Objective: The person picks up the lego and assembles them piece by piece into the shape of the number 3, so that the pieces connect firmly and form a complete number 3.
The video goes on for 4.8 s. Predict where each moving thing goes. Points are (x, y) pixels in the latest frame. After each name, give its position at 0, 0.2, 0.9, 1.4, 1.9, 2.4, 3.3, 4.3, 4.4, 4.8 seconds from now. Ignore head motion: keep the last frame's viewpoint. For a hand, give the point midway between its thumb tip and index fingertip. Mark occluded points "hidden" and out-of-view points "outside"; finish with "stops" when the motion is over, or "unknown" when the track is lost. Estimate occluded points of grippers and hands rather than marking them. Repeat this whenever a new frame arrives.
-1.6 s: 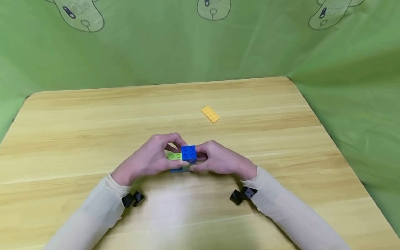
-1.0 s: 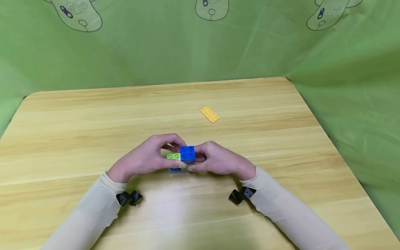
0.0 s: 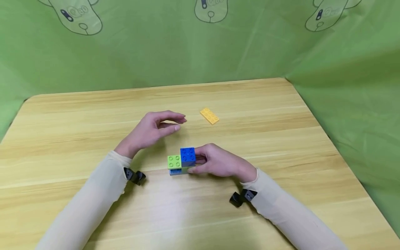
yellow flat lego plate: (209, 115) (209, 115) (209, 115) (209, 115) (209, 115) (209, 115) (212, 116) (205, 111) (204, 111) (200, 114)
left hand: (192, 123) (194, 119) (205, 110) (209, 107) (213, 110) (218, 113) (217, 116) (210, 111) (209, 112) (204, 116)

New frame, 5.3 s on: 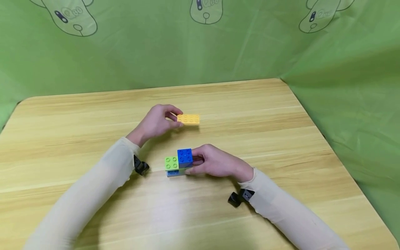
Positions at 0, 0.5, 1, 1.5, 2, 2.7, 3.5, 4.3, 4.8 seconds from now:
yellow flat lego plate: (188, 119) (179, 120) (175, 121) (169, 124) (163, 126) (160, 125) (162, 130) (167, 136) (170, 141)
left hand: (193, 120) (184, 121) (181, 123) (173, 125) (168, 129) (163, 129) (165, 133) (169, 138) (172, 144)

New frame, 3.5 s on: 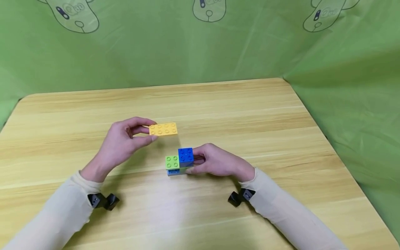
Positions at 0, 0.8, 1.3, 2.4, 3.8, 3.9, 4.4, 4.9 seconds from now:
yellow flat lego plate: (163, 129) (168, 135) (171, 140) (178, 151) stops
left hand: (167, 132) (171, 137) (173, 143) (179, 156) stops
right hand: (193, 167) (193, 167) (193, 167) (193, 166) (193, 165) (193, 165) (194, 152) (194, 153)

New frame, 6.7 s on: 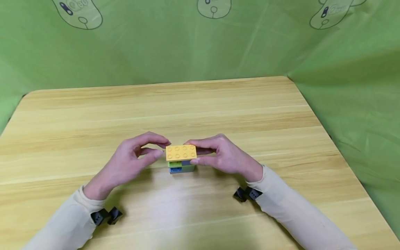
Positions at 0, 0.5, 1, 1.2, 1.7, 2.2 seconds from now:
yellow flat lego plate: (181, 153) (181, 152) (181, 152) (180, 146) (178, 124) (178, 115)
blue and green lego stack: (182, 166) (182, 166) (182, 165) (181, 162) (182, 150) (182, 138)
left hand: (176, 147) (179, 161) (180, 161) (178, 157) (178, 144) (180, 132)
right hand: (197, 153) (197, 154) (197, 152) (196, 146) (196, 124) (197, 114)

